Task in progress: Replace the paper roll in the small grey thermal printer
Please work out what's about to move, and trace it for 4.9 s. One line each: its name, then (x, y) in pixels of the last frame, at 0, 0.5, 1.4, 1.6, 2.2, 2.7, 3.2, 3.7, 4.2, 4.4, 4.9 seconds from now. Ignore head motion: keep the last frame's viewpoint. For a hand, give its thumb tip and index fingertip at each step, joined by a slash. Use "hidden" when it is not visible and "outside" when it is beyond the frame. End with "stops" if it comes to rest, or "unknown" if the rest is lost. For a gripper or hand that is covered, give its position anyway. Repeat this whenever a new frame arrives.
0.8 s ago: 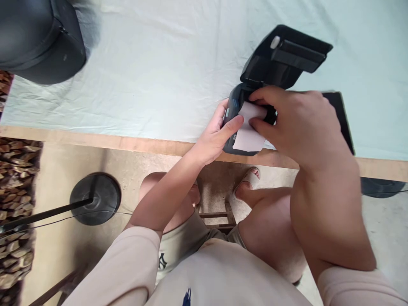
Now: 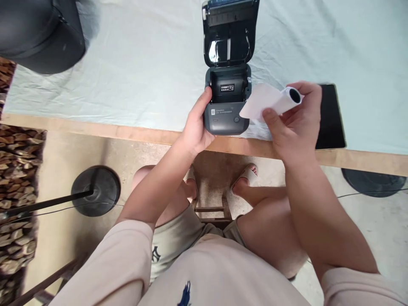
small grey thermal printer: (228, 95) (227, 92) (238, 94) (238, 97) (234, 97) (239, 99) (242, 101) (238, 93) (240, 100) (238, 99) (235, 101)
white paper roll with wide black core: (280, 102) (268, 111) (271, 110) (271, 112) (266, 109) stops
white paper roll with narrow core: hidden (299, 93) (299, 93) (299, 93) (299, 93) (297, 98) (322, 60) (237, 88) (233, 103) (227, 115) (218, 118)
left hand: (201, 81)/(228, 80) (197, 76)/(230, 79) (223, 74)/(249, 79) (224, 78)/(250, 86) (220, 81)/(235, 93) (230, 85)/(237, 90) (230, 86)/(237, 86) (234, 81)/(232, 84) (238, 115)/(231, 93) (237, 100)/(233, 90) (217, 75)/(231, 86)
right hand: (261, 116)/(280, 96) (256, 116)/(260, 103) (258, 120)/(263, 104) (259, 119)/(265, 104) (264, 125)/(277, 98) (280, 108)/(295, 84) (274, 99)/(340, 57) (248, 92)/(245, 101) (309, 32)/(298, 14) (255, 78)/(270, 58) (236, 96)/(259, 65)

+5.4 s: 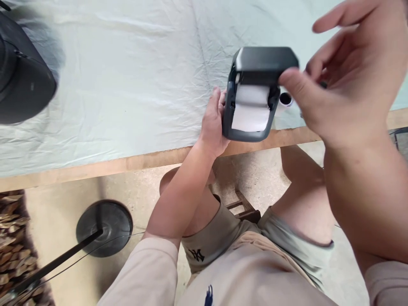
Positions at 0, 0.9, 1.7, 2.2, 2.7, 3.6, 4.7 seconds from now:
small grey thermal printer: (254, 98) (245, 94) (246, 93) (247, 94) (250, 96) (250, 100) (248, 93)
white paper roll with wide black core: (284, 101) (284, 101) (276, 104) (321, 84) (263, 78) (256, 117) (249, 91)
white paper roll with narrow core: (252, 98) hidden (296, 82) stops
left hand: (220, 83)/(244, 88) (214, 80)/(241, 87) (225, 76)/(241, 87) (228, 76)/(237, 88) (241, 73)/(239, 88) (255, 100)/(240, 91) (214, 79)/(236, 69)

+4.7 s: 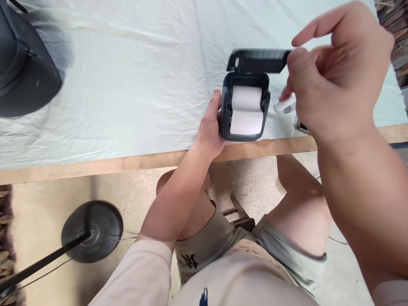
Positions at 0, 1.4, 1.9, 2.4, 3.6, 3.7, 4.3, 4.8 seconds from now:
white paper roll with wide black core: (246, 100) (276, 118) stops
white paper roll with narrow core: (285, 105) (285, 105) (289, 95) (299, 59) (251, 125) (245, 129) (241, 128) (254, 103)
left hand: (215, 87)/(235, 79) (222, 89)/(234, 92) (225, 81)/(235, 90) (229, 87)/(234, 91) (249, 97)/(238, 93) (239, 89)/(237, 94) (214, 91)/(231, 92) (236, 89)/(241, 101)
right hand: (267, 67)/(288, 56) (266, 134)/(272, 111) (277, 105)/(285, 85) (279, 90)/(291, 26) (252, 88)/(254, 56) (239, 104)/(239, 68) (247, 124)/(237, 75) (249, 90)/(259, 83)

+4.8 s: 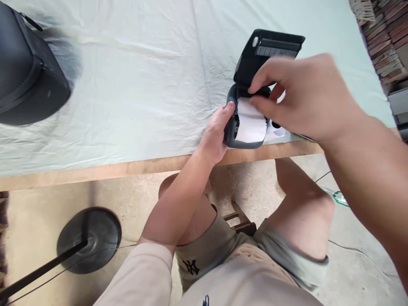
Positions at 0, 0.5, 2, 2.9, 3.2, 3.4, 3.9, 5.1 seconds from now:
small grey thermal printer: (249, 110) (243, 107) (244, 106) (247, 108) (246, 109) (252, 112) (245, 118) (232, 112)
white paper roll with wide black core: (276, 128) (276, 128) (322, 91) (249, 114) (246, 127) (247, 135) (246, 140) (234, 135)
white paper roll with narrow core: (251, 111) (315, 67) (283, 108) stops
left hand: (235, 98)/(239, 109) (218, 97)/(234, 103) (221, 93)/(236, 88) (252, 118)/(240, 111) (250, 112)/(237, 107) (252, 97)/(244, 106) (240, 101)/(236, 109) (198, 108)/(212, 107)
right hand: (246, 100)/(255, 94) (317, 89)/(324, 51) (294, 115)/(340, 64) (296, 71)/(298, 32) (263, 103)/(273, 75) (256, 110)/(265, 81) (250, 115)/(252, 85) (228, 125)/(242, 68)

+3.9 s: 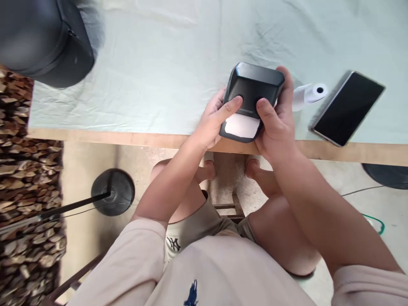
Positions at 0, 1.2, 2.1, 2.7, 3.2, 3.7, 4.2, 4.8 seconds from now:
small grey thermal printer: (251, 102) (239, 94) (239, 105) (231, 98) (227, 97) (227, 97) (229, 97) (236, 105)
white paper roll with wide black core: (242, 127) (233, 120) (245, 106) (311, 63) (266, 102) stops
white paper roll with narrow core: (311, 94) (311, 94) (311, 94) (311, 94) (311, 94) (314, 84) (352, 40) (241, 96)
left hand: (241, 77)/(241, 90) (202, 84)/(219, 85) (229, 94)/(236, 100) (216, 88)/(224, 93) (200, 91)/(223, 86) (197, 90)/(224, 86) (206, 87)/(225, 88) (226, 91)/(230, 98)
right hand: (256, 98)/(270, 61) (230, 108)/(258, 34) (247, 116)/(238, 97) (284, 77)/(297, 64) (296, 102)/(325, 81) (294, 95)/(333, 54) (317, 67)/(365, 6) (251, 95)/(236, 93)

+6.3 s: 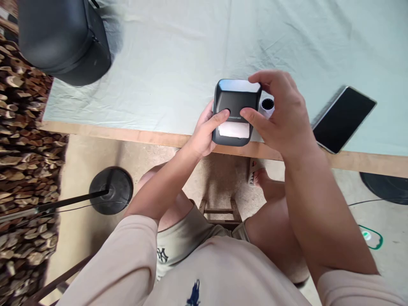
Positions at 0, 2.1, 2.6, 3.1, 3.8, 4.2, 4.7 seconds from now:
white paper roll with wide black core: (266, 108) (266, 108) (266, 108) (268, 104) (246, 103) (246, 105) (236, 113)
white paper roll with narrow core: (233, 130) (320, 83) (288, 102) stops
left hand: (231, 104)/(232, 101) (210, 93)/(231, 93) (213, 94)/(234, 94) (209, 94)/(231, 92) (225, 99)/(234, 104) (229, 99)/(234, 102) (240, 117)/(232, 107)
right hand: (242, 111)/(243, 85) (295, 94)/(304, 82) (281, 115)/(286, 89) (263, 111)/(267, 91) (248, 107)/(237, 100) (249, 106)/(236, 102) (255, 105)/(256, 91)

